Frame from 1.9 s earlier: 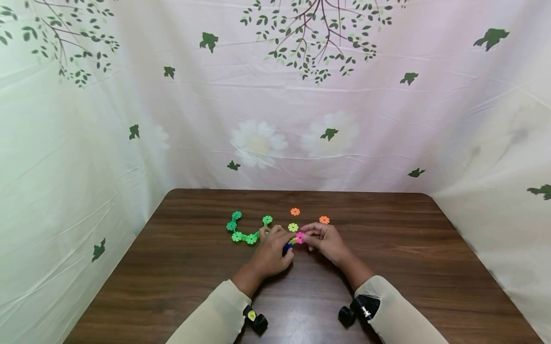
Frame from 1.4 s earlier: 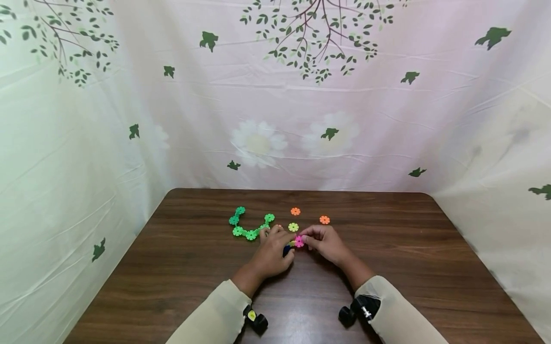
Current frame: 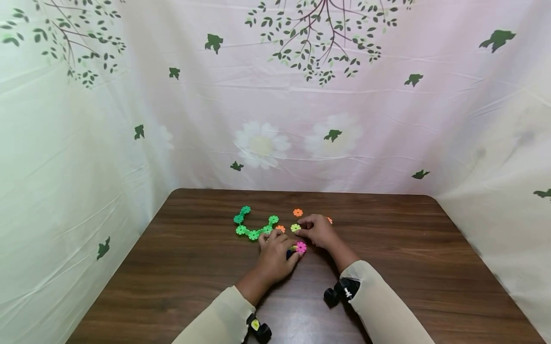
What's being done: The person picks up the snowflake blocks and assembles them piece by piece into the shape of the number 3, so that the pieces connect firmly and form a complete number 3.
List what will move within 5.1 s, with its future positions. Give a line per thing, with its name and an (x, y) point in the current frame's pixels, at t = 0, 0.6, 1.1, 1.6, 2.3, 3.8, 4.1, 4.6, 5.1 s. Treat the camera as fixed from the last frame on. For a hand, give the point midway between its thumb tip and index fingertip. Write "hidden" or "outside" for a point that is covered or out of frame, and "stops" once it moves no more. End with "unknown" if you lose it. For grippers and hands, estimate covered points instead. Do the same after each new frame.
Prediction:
pink snowflake block: (301, 247) (301, 248) (300, 246) (300, 245) (299, 248) (290, 251) stops
yellow snowflake block: (295, 228) (301, 230) (305, 233) (306, 236) (303, 240) (295, 245) stops
orange snowflake block: (281, 229) (281, 229) (281, 229) (281, 229) (281, 229) (281, 229) (279, 230) (288, 231) (300, 232)
right hand: (300, 229) (306, 232) (310, 235) (311, 238) (308, 242) (284, 231) (283, 232) (294, 232) (303, 231)

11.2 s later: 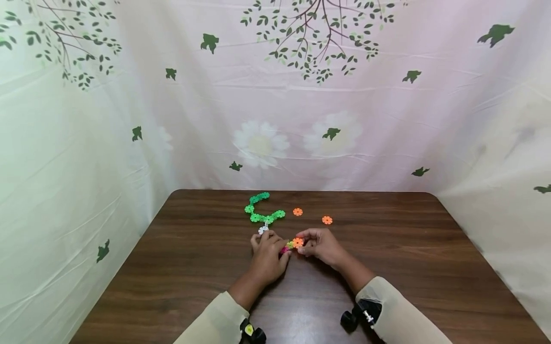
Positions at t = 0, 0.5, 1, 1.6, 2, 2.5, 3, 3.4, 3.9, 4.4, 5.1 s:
orange snowflake block: (327, 220) (327, 220) (327, 220) (326, 219) (326, 219) (326, 221) (321, 225) (313, 229) (306, 232) (302, 234) (300, 236)
right hand: (302, 246) (312, 238) (321, 225) (328, 219) (329, 220) (330, 224) (326, 225) (318, 230) (311, 234) (307, 236) (305, 240)

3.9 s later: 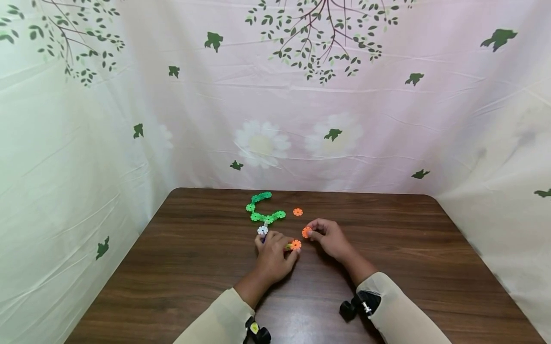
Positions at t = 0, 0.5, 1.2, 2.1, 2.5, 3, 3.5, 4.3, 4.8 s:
orange snowflake block: (307, 232) (302, 234) (300, 237) (300, 240) stops
right hand: (311, 234) (307, 237) (305, 241) (305, 244) (304, 242) (311, 230) (309, 220) (304, 213) (303, 218)

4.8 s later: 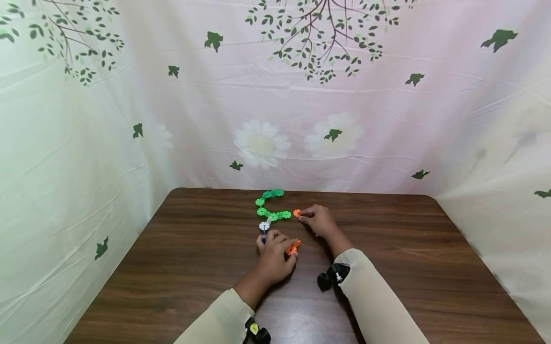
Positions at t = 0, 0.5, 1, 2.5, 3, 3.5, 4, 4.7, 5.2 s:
orange snowflake block: (297, 213) (299, 215) (301, 217) (305, 234) (303, 237) stops
left hand: (303, 249) (302, 249) (303, 249) (301, 250) (299, 250) (301, 250) (302, 249) (287, 231) (272, 221)
right hand: (303, 218) (304, 216) (308, 220) (308, 237) (307, 240) (307, 242) (306, 242) (307, 239) (310, 230)

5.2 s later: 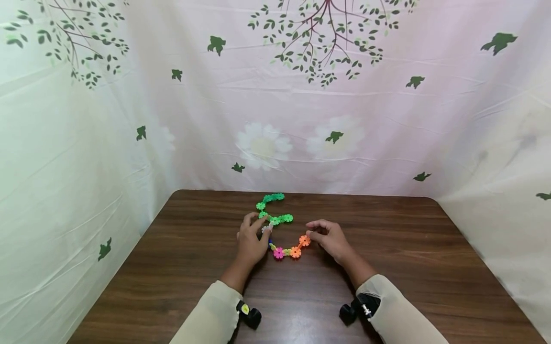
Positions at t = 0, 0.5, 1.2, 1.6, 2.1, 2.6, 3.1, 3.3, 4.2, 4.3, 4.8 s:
multicolored snowflake block assembly: (275, 221) (275, 221) (276, 221) (276, 220) (275, 222) (276, 222) (280, 217) (283, 215) (288, 213) (289, 213) (290, 219)
pink snowflake block: (279, 253) (279, 253) (279, 253) (279, 253) (279, 255) (278, 255) (282, 245) (283, 242) (277, 192) (279, 188) (285, 184)
yellow snowflake block: (288, 252) (288, 252) (287, 251) (288, 252) (287, 254) (287, 255) (292, 246) (294, 243) (288, 192) (290, 187) (297, 184)
orange snowflake block: (295, 252) (295, 252) (296, 253) (296, 252) (296, 254) (295, 257) (301, 247) (303, 244) (299, 192) (300, 186) (306, 182)
orange snowflake block: (300, 246) (300, 246) (300, 246) (300, 247) (300, 248) (300, 251) (306, 241) (309, 238) (307, 196) (309, 191) (313, 188)
orange snowflake block: (305, 241) (305, 241) (305, 240) (305, 241) (305, 244) (305, 246) (312, 237) (315, 235) (316, 197) (317, 193) (320, 192)
left hand: (273, 223) (270, 220) (266, 222) (267, 222) (268, 228) (269, 228) (273, 221) (275, 218) (276, 211) (278, 207) (281, 210)
right hand: (311, 231) (308, 223) (298, 218) (295, 220) (295, 223) (296, 223) (302, 219) (305, 217) (312, 213) (313, 212) (316, 216)

